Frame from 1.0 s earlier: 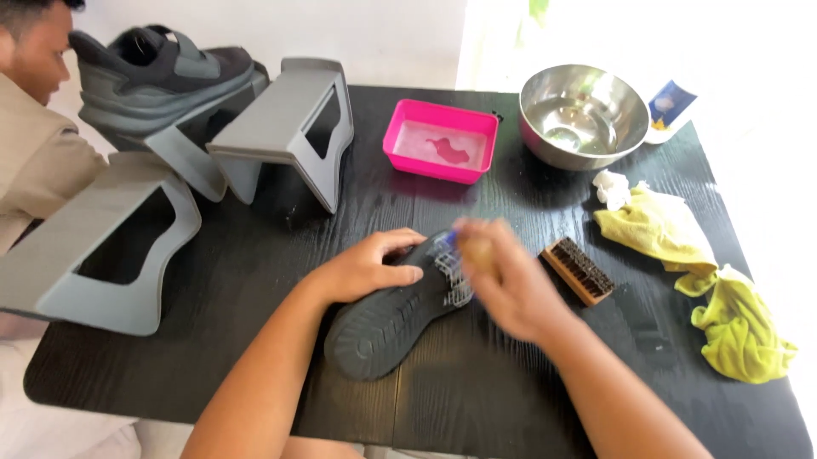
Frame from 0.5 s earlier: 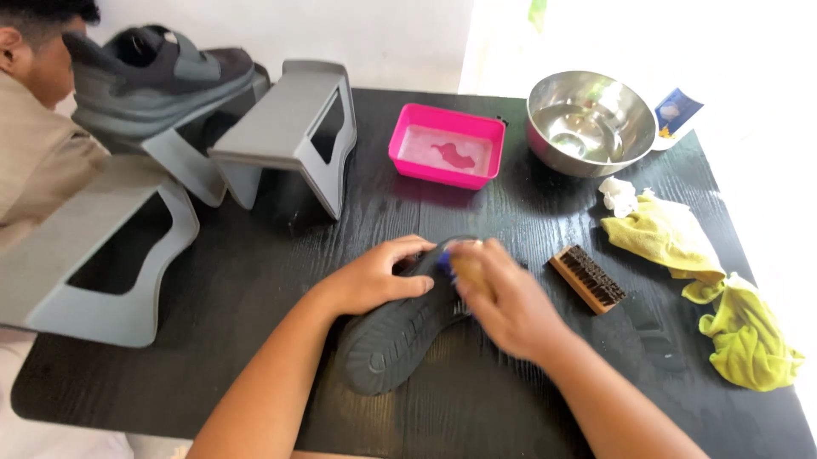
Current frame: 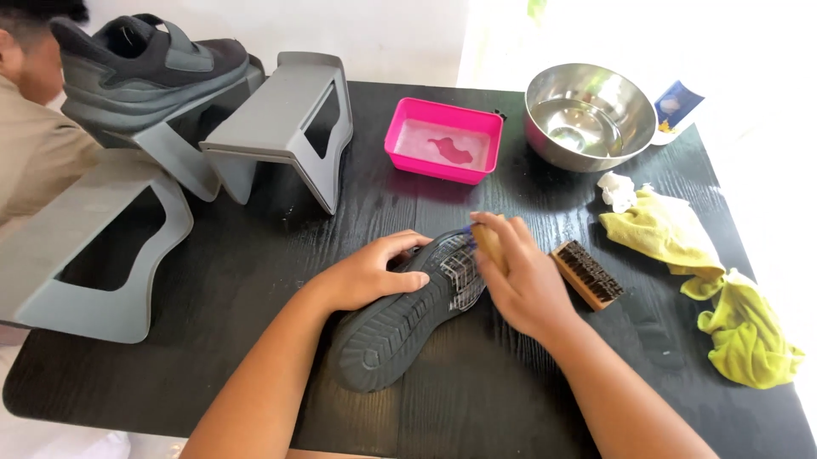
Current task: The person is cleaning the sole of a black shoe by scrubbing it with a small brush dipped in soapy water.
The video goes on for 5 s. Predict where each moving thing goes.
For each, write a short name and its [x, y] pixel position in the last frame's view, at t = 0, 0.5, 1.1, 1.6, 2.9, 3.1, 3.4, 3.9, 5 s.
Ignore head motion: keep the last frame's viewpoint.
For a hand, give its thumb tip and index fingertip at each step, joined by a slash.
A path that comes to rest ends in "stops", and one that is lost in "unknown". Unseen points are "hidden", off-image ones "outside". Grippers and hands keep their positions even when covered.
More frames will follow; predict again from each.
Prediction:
small wooden brush with blue bristles: [489, 246] [492, 247] [471, 260] [496, 238] [478, 260] [496, 236] [481, 254] [501, 249] [503, 244]
left hand: [425, 280]/[435, 255] [426, 281]/[436, 254] [433, 288]/[445, 257] [441, 304]/[454, 265] [437, 298]/[449, 262] [433, 293]/[446, 261] [435, 293]/[448, 261] [435, 299]/[450, 263] [433, 290]/[451, 263]
right hand: [482, 259]/[469, 225] [485, 258]/[472, 222] [469, 264]/[454, 233] [490, 254]/[475, 220] [477, 270]/[461, 234] [490, 249]/[479, 212] [478, 261]/[464, 226] [497, 260]/[480, 222] [493, 255]/[482, 217]

